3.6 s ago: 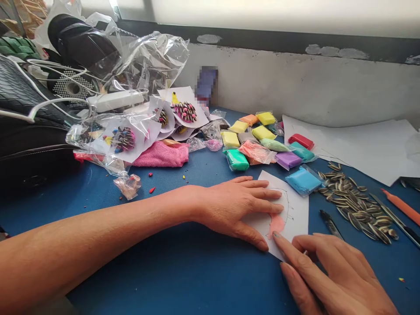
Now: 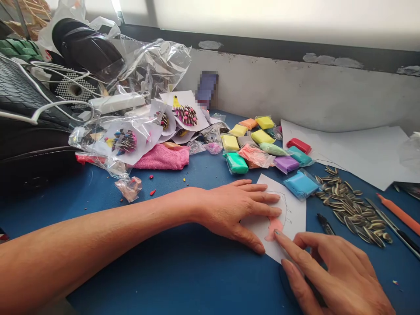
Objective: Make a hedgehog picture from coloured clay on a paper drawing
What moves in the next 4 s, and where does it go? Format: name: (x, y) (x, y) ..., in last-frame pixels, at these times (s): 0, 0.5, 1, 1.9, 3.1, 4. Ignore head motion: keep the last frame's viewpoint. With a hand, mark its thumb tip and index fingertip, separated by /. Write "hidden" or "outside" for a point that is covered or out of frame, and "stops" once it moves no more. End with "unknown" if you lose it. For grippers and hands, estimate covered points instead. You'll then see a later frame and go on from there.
left hand: (266, 258)/(284, 216) (266, 256)/(284, 218) (265, 257)/(284, 217) (265, 256)/(285, 212) (264, 258)/(280, 208) (258, 203)/(251, 198)
right hand: (285, 261)/(275, 231) (281, 255)/(270, 226) (283, 256)/(272, 226) (285, 255)/(280, 220) (284, 269)/(272, 238) (296, 264)/(286, 246)

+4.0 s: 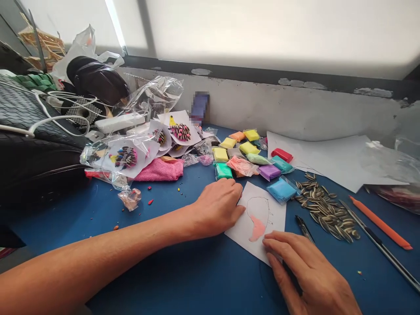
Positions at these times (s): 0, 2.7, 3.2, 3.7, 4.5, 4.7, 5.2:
paper with hedgehog drawing and pink clay: (259, 221) hidden (248, 235) stops
left hand: (242, 207)/(237, 203) (251, 203)/(266, 197) (230, 252)/(255, 210) (232, 255)/(256, 210) (230, 256)/(254, 208) stops

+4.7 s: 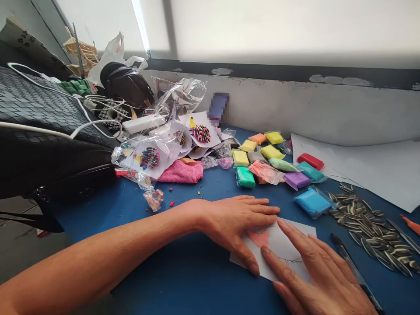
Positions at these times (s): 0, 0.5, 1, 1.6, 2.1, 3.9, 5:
paper with hedgehog drawing and pink clay: (276, 249) (276, 249) (276, 249) (276, 252) (287, 238) (295, 241) (298, 253)
left hand: (256, 273)/(281, 223) (257, 276)/(282, 220) (257, 279)/(281, 221) (257, 207)/(264, 202) (267, 205)/(261, 203) (281, 266)/(284, 207) (284, 238)/(289, 212)
right hand: (278, 282)/(263, 247) (284, 269)/(275, 235) (279, 263)/(269, 233) (307, 271)/(297, 236) (313, 268)/(303, 237) (355, 256)/(364, 278) (340, 260)/(333, 248)

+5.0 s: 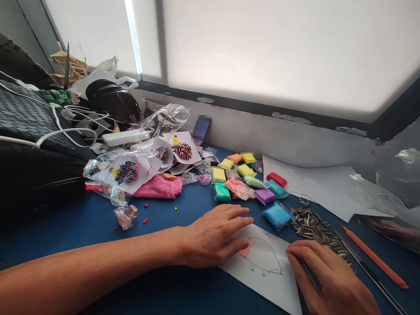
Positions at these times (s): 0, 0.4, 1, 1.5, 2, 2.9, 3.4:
paper with hedgehog drawing and pink clay: (261, 261) (266, 273) (263, 270) stops
orange-brown clay packet: hidden hidden hidden (239, 192) (239, 192) (248, 178) (252, 222)
opened pink clay packet: (240, 188) (240, 188) (239, 188) (261, 195) (258, 195) (247, 195) (247, 195)
left hand: (249, 247)/(255, 223) (249, 256)/(257, 242) (236, 223)/(237, 217) (233, 219)/(235, 216) (217, 211)/(235, 192) (221, 210)/(230, 184) (243, 206)/(248, 190)
right hand: (292, 263)/(288, 253) (275, 237)/(273, 217) (245, 201)/(244, 187) (262, 207)/(265, 197) (244, 198)/(245, 186) (252, 178)/(251, 171) (262, 216)/(256, 209)

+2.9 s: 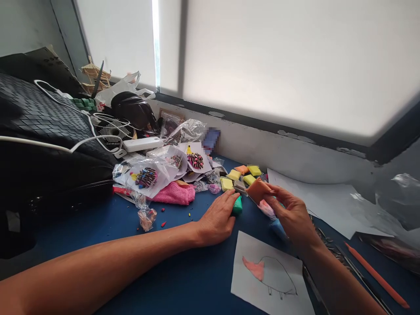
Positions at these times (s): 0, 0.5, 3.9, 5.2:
orange-brown clay packet: (259, 191) (266, 231) (272, 251) (278, 249)
left hand: (231, 219)/(239, 195) (256, 217)/(259, 202) (268, 263)/(268, 269) (281, 267)/(273, 265)
right hand: (262, 191)/(260, 184) (273, 227)/(265, 220) unknown

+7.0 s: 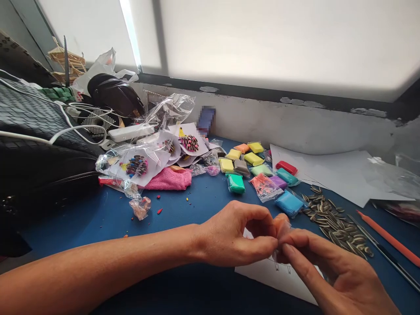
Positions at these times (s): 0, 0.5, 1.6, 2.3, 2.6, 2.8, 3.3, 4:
orange-brown clay packet: (282, 231) (284, 230) (277, 216) (274, 215) (279, 219) (283, 231) (276, 232) (274, 225)
left hand: (279, 248)/(274, 248) (276, 253)/(267, 251) (280, 245)/(276, 250) (279, 244)/(269, 249) (271, 231)/(267, 241) (282, 262)/(296, 202) (267, 229)/(270, 233) (278, 229)/(281, 232)
right hand: (278, 249)/(270, 247) (276, 255)/(279, 266) (285, 245)/(278, 247) (292, 242)/(300, 272) (297, 238)/(294, 247) (304, 233)/(301, 257) (294, 233)/(300, 255) (290, 239)/(286, 225)

